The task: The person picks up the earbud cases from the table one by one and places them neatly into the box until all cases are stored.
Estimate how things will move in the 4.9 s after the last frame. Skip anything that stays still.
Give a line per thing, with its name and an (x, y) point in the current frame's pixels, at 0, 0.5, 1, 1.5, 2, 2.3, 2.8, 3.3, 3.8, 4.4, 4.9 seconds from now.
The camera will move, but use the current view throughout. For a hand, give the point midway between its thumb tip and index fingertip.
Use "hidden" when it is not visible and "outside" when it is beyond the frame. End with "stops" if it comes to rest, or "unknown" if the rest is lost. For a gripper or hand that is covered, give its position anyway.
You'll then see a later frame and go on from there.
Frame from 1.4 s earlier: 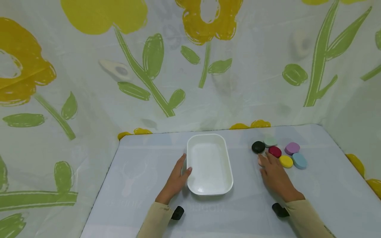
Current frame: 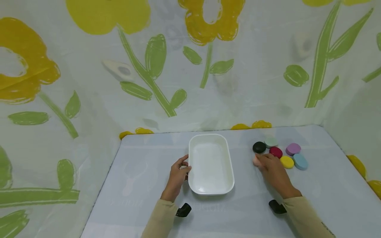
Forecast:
pink earbud case: (258, 161) (237, 149) (214, 147) (207, 145) (206, 145) (201, 150) stops
black earbud case: (259, 147) (259, 147) (259, 147) (259, 147) (259, 147) (259, 147) (259, 147) (259, 147) (259, 147) (252, 148) (249, 150)
right hand: (256, 160) (236, 149) (213, 147) (206, 145) (205, 144) (206, 145) (235, 145) (255, 146) (259, 148) (253, 152) (248, 151)

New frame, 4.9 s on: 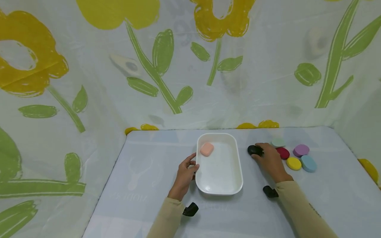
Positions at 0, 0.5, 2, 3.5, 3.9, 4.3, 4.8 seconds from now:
black earbud case: (255, 150) (253, 154) (234, 154) (207, 164) stops
right hand: (254, 151) (252, 156) (233, 155) (240, 152) (264, 156) (273, 158) (286, 160)

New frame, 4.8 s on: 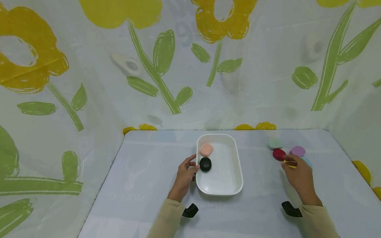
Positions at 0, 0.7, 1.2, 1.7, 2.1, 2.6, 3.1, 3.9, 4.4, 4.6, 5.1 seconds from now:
yellow earbud case: (291, 164) (290, 163) (288, 164) (286, 166) (280, 168) (265, 165) (249, 161) (228, 165) (217, 171) (215, 174) (211, 176)
right hand: (283, 161) (289, 163) (288, 166) (285, 168) (279, 169) (263, 168) (246, 164) (225, 167) (214, 174) (212, 176) (208, 178)

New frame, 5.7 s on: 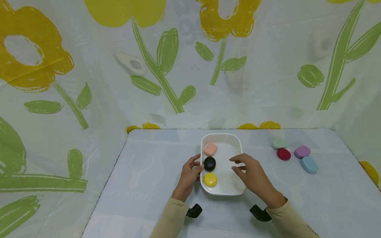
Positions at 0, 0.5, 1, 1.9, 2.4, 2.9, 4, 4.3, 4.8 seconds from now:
dark red earbud case: (284, 154) (284, 154) (284, 154) (282, 155) (275, 157) (261, 152) (232, 146) (229, 145) (226, 145)
right hand: (231, 166) (265, 156) (279, 155) (281, 156) (273, 159) (258, 153) (230, 147) (226, 146) (223, 146)

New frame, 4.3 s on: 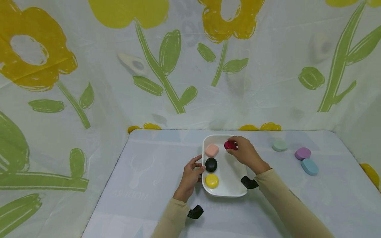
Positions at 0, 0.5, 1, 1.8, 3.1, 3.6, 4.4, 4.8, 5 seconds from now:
mint green earbud case: (279, 145) (279, 145) (279, 145) (279, 145) (275, 148) (268, 152) (241, 147) (230, 150) (227, 152)
right hand: (227, 147) (224, 147) (224, 147) (236, 142) (275, 149) (267, 152) (239, 148) (229, 151) (225, 155)

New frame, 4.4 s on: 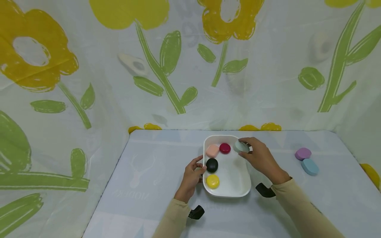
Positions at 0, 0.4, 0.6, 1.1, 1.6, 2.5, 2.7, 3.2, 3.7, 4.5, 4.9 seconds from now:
mint green earbud case: (241, 147) (231, 150) (227, 152) (225, 154) (225, 158) stops
light blue earbud case: (310, 167) (310, 167) (310, 167) (310, 167) (310, 167) (310, 167) (310, 166) (310, 164) (308, 165) (276, 157) (256, 155)
right hand: (239, 148) (229, 151) (225, 155) (223, 156) (225, 154) (280, 157) (292, 160) (309, 163) (308, 163) (272, 156) (252, 154)

